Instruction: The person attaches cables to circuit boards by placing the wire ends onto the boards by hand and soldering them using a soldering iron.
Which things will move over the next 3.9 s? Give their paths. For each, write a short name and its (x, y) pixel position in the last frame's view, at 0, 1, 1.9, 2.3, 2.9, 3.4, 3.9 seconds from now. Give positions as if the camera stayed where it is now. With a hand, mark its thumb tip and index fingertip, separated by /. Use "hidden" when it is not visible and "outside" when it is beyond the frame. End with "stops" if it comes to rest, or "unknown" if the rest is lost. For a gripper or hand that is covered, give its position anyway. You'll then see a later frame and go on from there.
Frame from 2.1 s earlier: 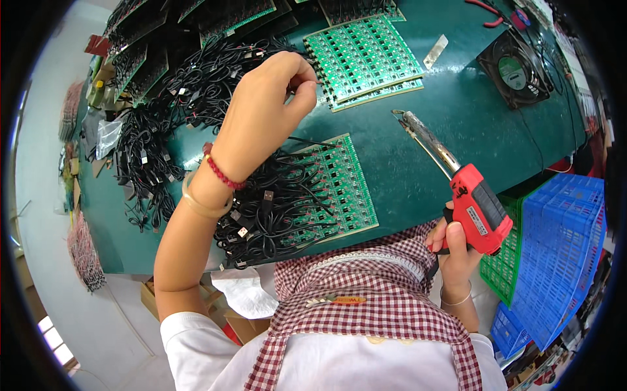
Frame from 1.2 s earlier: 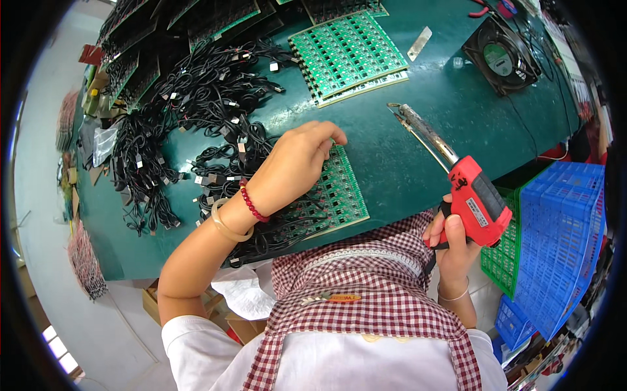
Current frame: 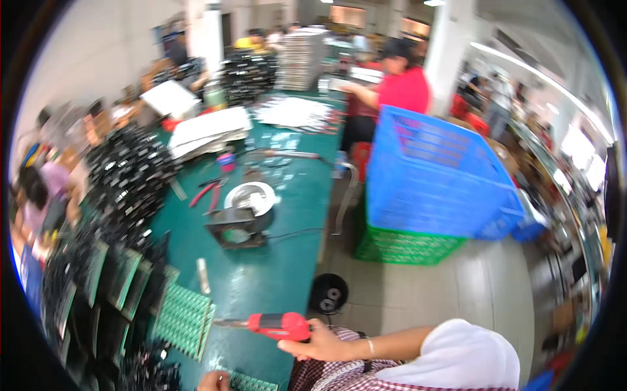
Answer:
red soldering gun: (268, 325) (267, 330) (296, 313) (298, 328) (289, 346) (291, 342) (295, 349)
right hand: (282, 344)/(280, 339) (277, 352)/(277, 346) (306, 336)/(300, 329) (310, 350)/(304, 342) (306, 365)/(298, 356) (306, 363)/(297, 353) (307, 367)/(305, 360)

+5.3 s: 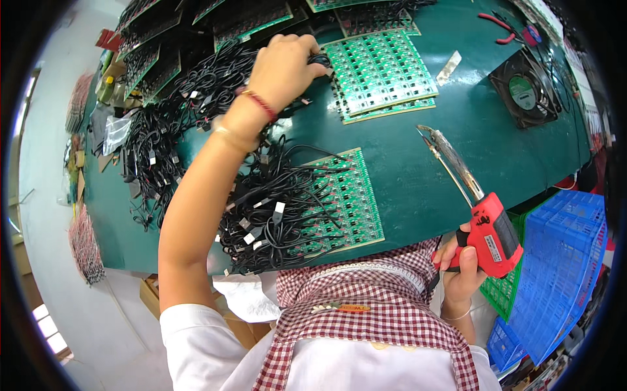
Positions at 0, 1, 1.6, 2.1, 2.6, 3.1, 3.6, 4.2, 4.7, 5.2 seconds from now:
red soldering gun: (489, 217) (510, 212) (501, 210) (503, 213) (497, 210) (455, 175) (431, 166) (463, 201) (442, 220) (434, 220)
black USB cable: (315, 65) (309, 195) (299, 199) (310, 206) (303, 207) (320, 196) (319, 202) (280, 179) stops
left hand: (315, 66)/(309, 54) (333, 129)/(359, 111) (306, 135)/(321, 118) (335, 151)/(344, 136) (332, 152)/(333, 136) (390, 231)/(388, 219) (388, 239)/(392, 232) (345, 177)/(342, 176) (341, 169)/(338, 166) (342, 170)/(338, 169)
right hand: (471, 244)/(464, 222) (493, 238)/(485, 219) (484, 238)/(477, 217) (485, 241)/(478, 221) (481, 239)/(473, 219) (407, 236)/(426, 198) (410, 236)/(409, 196) (447, 239)/(444, 216) (432, 253)/(430, 236) (423, 254)/(424, 240)

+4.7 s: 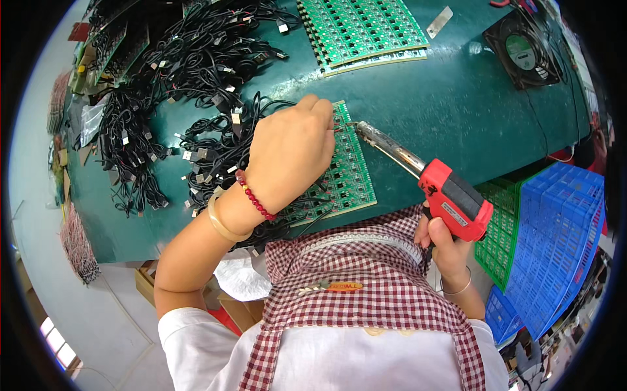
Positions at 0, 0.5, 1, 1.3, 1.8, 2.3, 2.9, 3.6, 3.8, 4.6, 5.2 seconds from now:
red soldering gun: (441, 183) (432, 183) (443, 184) (480, 178) (491, 173) (443, 181) (431, 185) (442, 186) (446, 187) (437, 196) (437, 198)
left hand: (324, 128)/(321, 124) (325, 128)/(320, 127) (326, 127)/(320, 126) (325, 116)/(335, 104) (326, 122)/(336, 108) (323, 130)/(323, 128) (326, 128)/(327, 128) (327, 129)/(327, 128) (324, 129)/(324, 127) (325, 130)/(331, 128) (326, 131)/(333, 127)
right hand: (432, 220)/(428, 201) (421, 222)/(421, 205) (432, 222)/(430, 198) (463, 212)/(455, 192) (475, 207)/(466, 185) (433, 217)/(429, 199) (425, 218)/(419, 210) (432, 221)/(427, 202) (434, 223)/(430, 203) (423, 233)/(420, 215) (421, 236)/(423, 207)

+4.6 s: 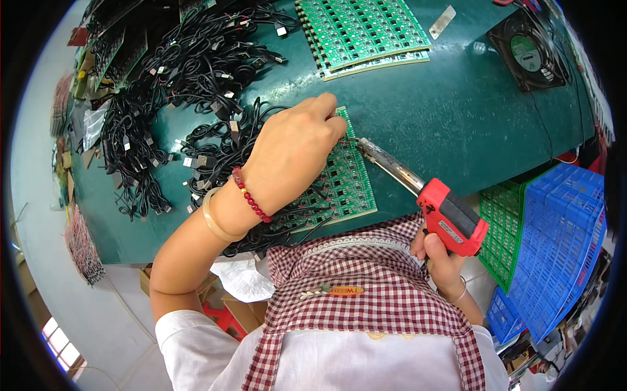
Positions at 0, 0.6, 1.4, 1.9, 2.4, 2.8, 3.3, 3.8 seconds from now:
red soldering gun: (439, 201) (439, 204) (432, 203) (451, 199) (481, 190) (490, 190) (504, 192) (496, 182)
black USB cable: (248, 147) (250, 147) (251, 146) (251, 146) (262, 151) (262, 151) (262, 151) hidden
black USB cable: hidden hidden (256, 52) (256, 52) (255, 57) (290, 81) (264, 103) (273, 184)
left hand: (325, 136)/(331, 134) (326, 137)/(333, 133) (332, 134)/(325, 133) (334, 133)/(325, 132) (267, 54)/(261, 45) (265, 90)/(276, 83) (289, 41)/(284, 46) (306, 102)/(327, 77)
right hand: (424, 239)/(422, 220) (422, 241)/(424, 213) (422, 237)/(415, 225) (436, 234)/(431, 212) (466, 222)/(460, 203) (475, 218)/(469, 200) (482, 221)/(477, 199) (479, 214)/(471, 194)

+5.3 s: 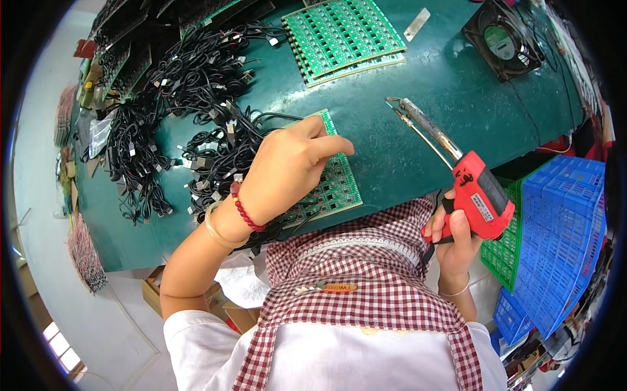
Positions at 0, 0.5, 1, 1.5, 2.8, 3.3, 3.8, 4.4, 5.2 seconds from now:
red soldering gun: (472, 176) (444, 186) (423, 194) (433, 194) (432, 202) (456, 187) (471, 185) (480, 183) (476, 180)
black USB cable: (257, 32) (257, 32) (257, 32) (257, 32) (257, 32) (261, 35) (265, 38) (276, 101) (247, 165)
left hand: (324, 152)/(340, 145) (321, 149)/(319, 144) (318, 149)/(315, 146) (321, 147)/(314, 146) (323, 147)/(319, 147) (278, 29)/(265, 33) (260, 44)/(276, 36) (308, 52)/(305, 46) (328, 152)/(332, 144)
right hand: (458, 210)/(450, 193) (433, 221)/(429, 203) (412, 233)/(411, 219) (421, 231)/(418, 209) (419, 237)/(415, 215) (439, 221)/(436, 201) (456, 216)/(450, 197) (464, 213)/(456, 194) (458, 213)/(450, 192)

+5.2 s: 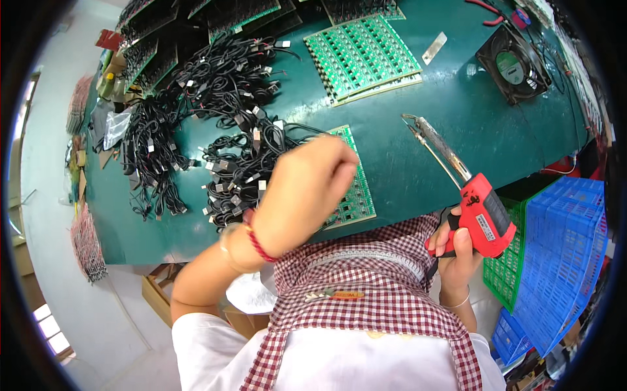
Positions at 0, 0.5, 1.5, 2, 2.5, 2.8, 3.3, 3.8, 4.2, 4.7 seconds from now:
red soldering gun: (479, 197) (413, 162) (402, 154) (454, 214) (440, 217) (437, 217) (446, 220) (438, 229) (432, 235) (450, 226)
black USB cable: (274, 171) (293, 169) (287, 161) (277, 156) stops
left hand: (346, 166)/(350, 158) (359, 199)/(350, 191) (348, 206)/(350, 197) (337, 175)/(337, 171) (335, 171)/(336, 169) (335, 171)/(337, 168) (334, 171)/(336, 168) (341, 171)/(341, 168) (342, 173)/(344, 167) (341, 176)/(342, 172)
right hand: (462, 228)/(455, 208) (384, 211)/(393, 184) (386, 208)/(395, 192) (441, 248)/(439, 224) (426, 252)/(428, 232) (422, 251)/(425, 229) (431, 253)/(433, 226) (423, 260)/(424, 240) (415, 264)/(417, 249) (433, 256)/(431, 236)

